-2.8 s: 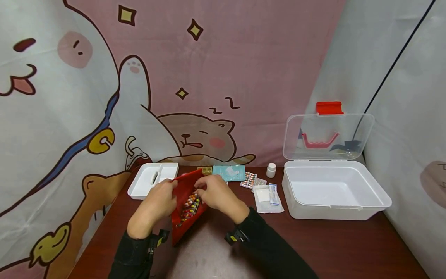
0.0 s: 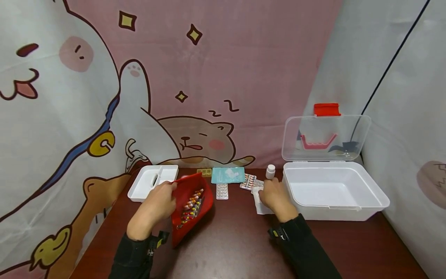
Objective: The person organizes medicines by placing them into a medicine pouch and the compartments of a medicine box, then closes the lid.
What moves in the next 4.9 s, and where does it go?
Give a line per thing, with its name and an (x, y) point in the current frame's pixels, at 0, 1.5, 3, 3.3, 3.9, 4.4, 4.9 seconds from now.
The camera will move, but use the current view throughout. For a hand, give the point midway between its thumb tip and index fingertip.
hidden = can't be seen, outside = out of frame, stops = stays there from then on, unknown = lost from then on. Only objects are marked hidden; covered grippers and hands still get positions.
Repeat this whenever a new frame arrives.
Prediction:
red medicine pouch: (190, 208) (190, 209) (185, 213) (183, 214) (182, 214) (190, 209) (190, 209)
small white and blue sachet: hidden (250, 181) (184, 208) stops
right hand: (267, 190) (255, 183) (189, 203) (188, 205) (187, 199) (221, 187) (258, 182)

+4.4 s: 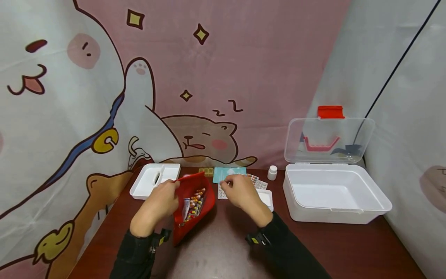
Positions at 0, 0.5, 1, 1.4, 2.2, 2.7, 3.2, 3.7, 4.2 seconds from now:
red medicine pouch: (192, 208) (192, 208) (193, 208) (192, 208) (192, 208) (192, 208) (192, 208) (188, 208) (186, 215)
white gauze packet: (266, 200) (266, 200) (260, 205) (260, 204) (259, 206) (257, 205) (241, 193) (206, 194) (189, 200)
right hand: (224, 186) (260, 182) (265, 190) (266, 195) (267, 193) (261, 186) (249, 178) (215, 180) (196, 188)

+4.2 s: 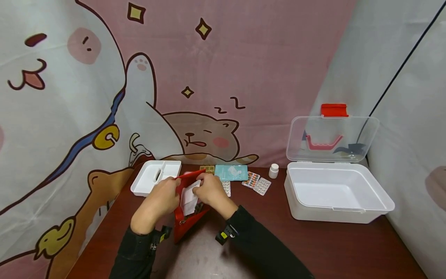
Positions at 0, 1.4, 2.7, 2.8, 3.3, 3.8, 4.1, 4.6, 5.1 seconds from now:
silver blister pack of white pills: (262, 186) (262, 186) hidden hidden hidden (258, 187) (258, 184) (247, 185) (234, 187)
right hand: (197, 186) (200, 198) (253, 181) (258, 180) (266, 180) (266, 185) (266, 186) (263, 183) (235, 177)

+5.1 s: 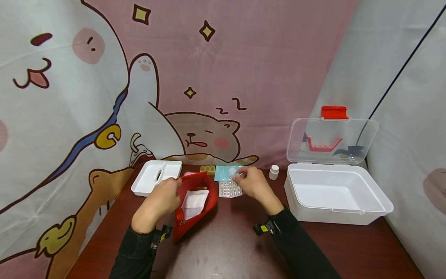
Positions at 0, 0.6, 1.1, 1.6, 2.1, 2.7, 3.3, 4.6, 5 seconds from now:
silver blister pack of white pills: (235, 187) (206, 192) (197, 195) (195, 199) (192, 197) stops
right hand: (236, 177) (208, 184) (200, 189) (200, 189) (201, 189) (216, 182) (232, 183) (230, 189) (224, 175)

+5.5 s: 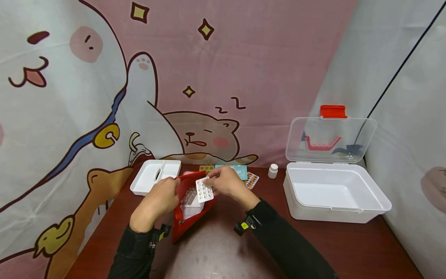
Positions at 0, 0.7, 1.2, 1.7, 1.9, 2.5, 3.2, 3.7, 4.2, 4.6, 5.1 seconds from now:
silver blister pack of white pills: (204, 190) (188, 204) (187, 209) (187, 209) (186, 203) stops
right hand: (206, 182) (192, 197) (191, 203) (189, 199) (195, 191) (221, 176) (249, 177) (249, 180) (254, 180) (257, 183) (258, 181)

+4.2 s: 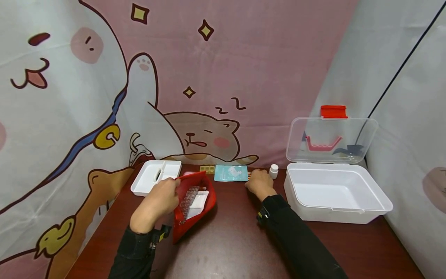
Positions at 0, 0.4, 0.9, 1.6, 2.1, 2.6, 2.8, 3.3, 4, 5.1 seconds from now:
blister pack of orange capsules: (249, 176) (251, 178) (252, 174) (250, 167) (232, 170) (215, 180) (207, 186) (195, 195) (191, 195) (189, 199)
right hand: (254, 181) (257, 183) (259, 182) (256, 174) (239, 172) (219, 175) (211, 181) (201, 189) (198, 189) (197, 192)

